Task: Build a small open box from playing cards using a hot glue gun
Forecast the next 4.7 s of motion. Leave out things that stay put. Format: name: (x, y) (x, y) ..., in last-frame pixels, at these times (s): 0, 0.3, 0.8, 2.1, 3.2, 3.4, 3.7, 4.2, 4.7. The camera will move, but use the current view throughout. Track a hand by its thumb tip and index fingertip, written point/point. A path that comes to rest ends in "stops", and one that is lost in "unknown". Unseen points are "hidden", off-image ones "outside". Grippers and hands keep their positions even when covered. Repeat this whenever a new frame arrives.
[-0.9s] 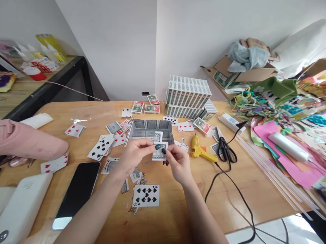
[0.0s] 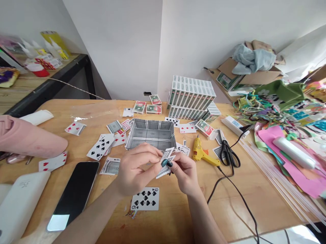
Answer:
cut playing card piece: (166, 163) (165, 167) (176, 166) (172, 171) (157, 144) (161, 144) (156, 144) (170, 129) (165, 130)
left hand: (162, 162)/(164, 171) (159, 166)/(162, 178) (165, 170)/(174, 173) (163, 176)/(170, 185) (151, 143)/(150, 151) (158, 144)/(158, 150) (155, 142)/(156, 154) (172, 135)/(171, 131) (167, 133)/(168, 133)
right hand: (169, 161)/(170, 169) (166, 167)/(166, 172) (173, 162)/(172, 168) (168, 171)/(167, 175) (186, 152)/(187, 147) (168, 160)/(163, 159) (176, 155)/(171, 152) (190, 145)/(189, 142) (178, 151)/(174, 148)

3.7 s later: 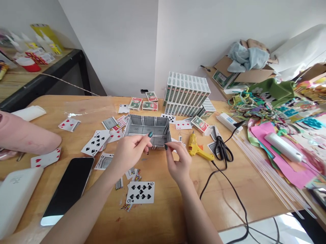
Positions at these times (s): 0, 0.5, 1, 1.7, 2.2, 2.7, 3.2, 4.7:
cut playing card piece: (151, 139) (166, 125) (160, 125) (161, 138) (157, 135) (157, 137) (157, 136) (162, 134)
yellow hot glue gun: (197, 148) (197, 148) (197, 148) (197, 148) (197, 148) (197, 148) (197, 148) (206, 138)
left hand: (150, 137)/(151, 148) (167, 131)/(167, 127) (162, 129)/(163, 128) (159, 137)/(167, 136) (158, 142)/(163, 128) (160, 143)/(163, 130) (161, 142)/(163, 130) (158, 134)/(162, 124)
right hand: (170, 149)/(166, 147) (184, 140)/(184, 137) (173, 146)/(169, 143) (173, 144)/(169, 143) (173, 144)/(168, 142) (173, 144)/(168, 142) (174, 144)/(168, 142) (202, 147)/(194, 146)

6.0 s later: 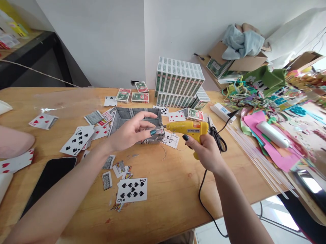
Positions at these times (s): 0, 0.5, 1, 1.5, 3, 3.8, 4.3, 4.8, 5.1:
cut playing card piece: (157, 132) (157, 133) (150, 127) (148, 130) (157, 136) (158, 139) (157, 138) (159, 137) (159, 135)
yellow hot glue gun: (192, 129) (192, 131) (196, 129) (188, 141) (190, 141) stops
left hand: (155, 131)/(156, 118) (156, 133)/(157, 118) (151, 133)/(154, 114) (149, 139)/(156, 123) (154, 135)/(160, 130) (153, 137)/(158, 135) (156, 139)/(158, 142) (157, 137)/(154, 141) (154, 134)/(152, 139)
right hand: (184, 135)/(188, 148) (185, 136)/(191, 148) (192, 135)/(194, 132) (190, 146)/(192, 130) (169, 139)/(163, 136) (170, 140)/(163, 136) (159, 144)/(162, 135) (156, 141)/(159, 130) (156, 140)/(159, 129)

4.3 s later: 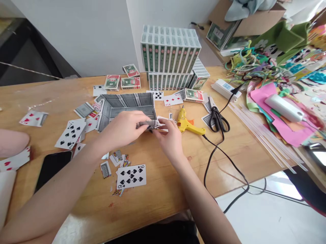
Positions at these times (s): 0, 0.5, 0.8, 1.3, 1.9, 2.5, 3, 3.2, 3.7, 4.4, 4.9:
left hand: (147, 125)/(151, 128) (149, 123)/(147, 128) (146, 121)/(145, 126) (145, 123)/(146, 126) (145, 123)/(144, 127) (145, 121)/(148, 125) (136, 126)/(143, 127) (134, 126)/(142, 127) (131, 125)/(139, 127) (132, 124)/(140, 126) (139, 121)/(142, 125)
right hand: (154, 130)/(156, 120) (150, 128)/(152, 115) (150, 127)/(153, 115) (151, 127)/(152, 115) (151, 127)/(152, 115) (150, 127)/(151, 115) (158, 124)/(151, 113) (159, 123)/(150, 116) (158, 124)/(148, 118) (152, 125)/(147, 118) (152, 125)/(147, 117)

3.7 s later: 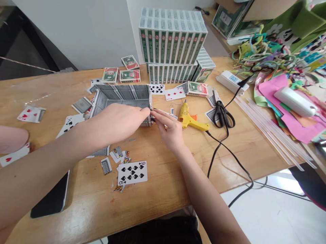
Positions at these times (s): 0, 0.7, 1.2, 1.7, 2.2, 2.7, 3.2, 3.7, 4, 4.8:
cut playing card piece: (149, 118) (149, 119) (147, 118) (148, 118) (146, 117) (147, 117) (146, 117) (144, 118) (144, 118) (143, 115)
open box made of playing cards: (122, 103) (120, 104) (120, 104) (120, 104) (119, 103) (120, 103) (118, 104) (117, 107) stops
left hand: (130, 120)/(139, 123) (131, 119)/(140, 121) (139, 116)/(142, 120) (134, 117)/(140, 121) (135, 117)/(139, 123) (138, 117)/(144, 118) (142, 112)/(148, 115) (144, 111)/(147, 115) (145, 111)/(147, 114) (138, 112)/(142, 115)
right hand: (159, 120)/(148, 113) (153, 121)/(147, 113) (152, 121)/(147, 112) (152, 121)/(147, 111) (152, 121)/(147, 111) (152, 121)/(147, 111) (150, 122)/(147, 110) (133, 125)/(151, 105) (139, 124)/(149, 104) (140, 124)/(149, 106)

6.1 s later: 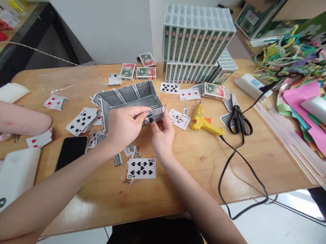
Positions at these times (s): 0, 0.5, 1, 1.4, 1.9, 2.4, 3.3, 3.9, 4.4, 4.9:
cut playing card piece: (155, 113) (157, 115) (160, 114) (161, 115) (161, 112) (159, 115) (156, 115) (160, 114) (161, 115) (163, 111)
left hand: (145, 112)/(150, 110) (145, 117)/(154, 118) (149, 118)/(155, 116) (151, 117)/(152, 122) (151, 116)/(151, 121) (156, 115)/(149, 120) (157, 110)/(149, 116) (158, 113)/(149, 120) (159, 111)/(151, 118) (166, 104)/(157, 112)

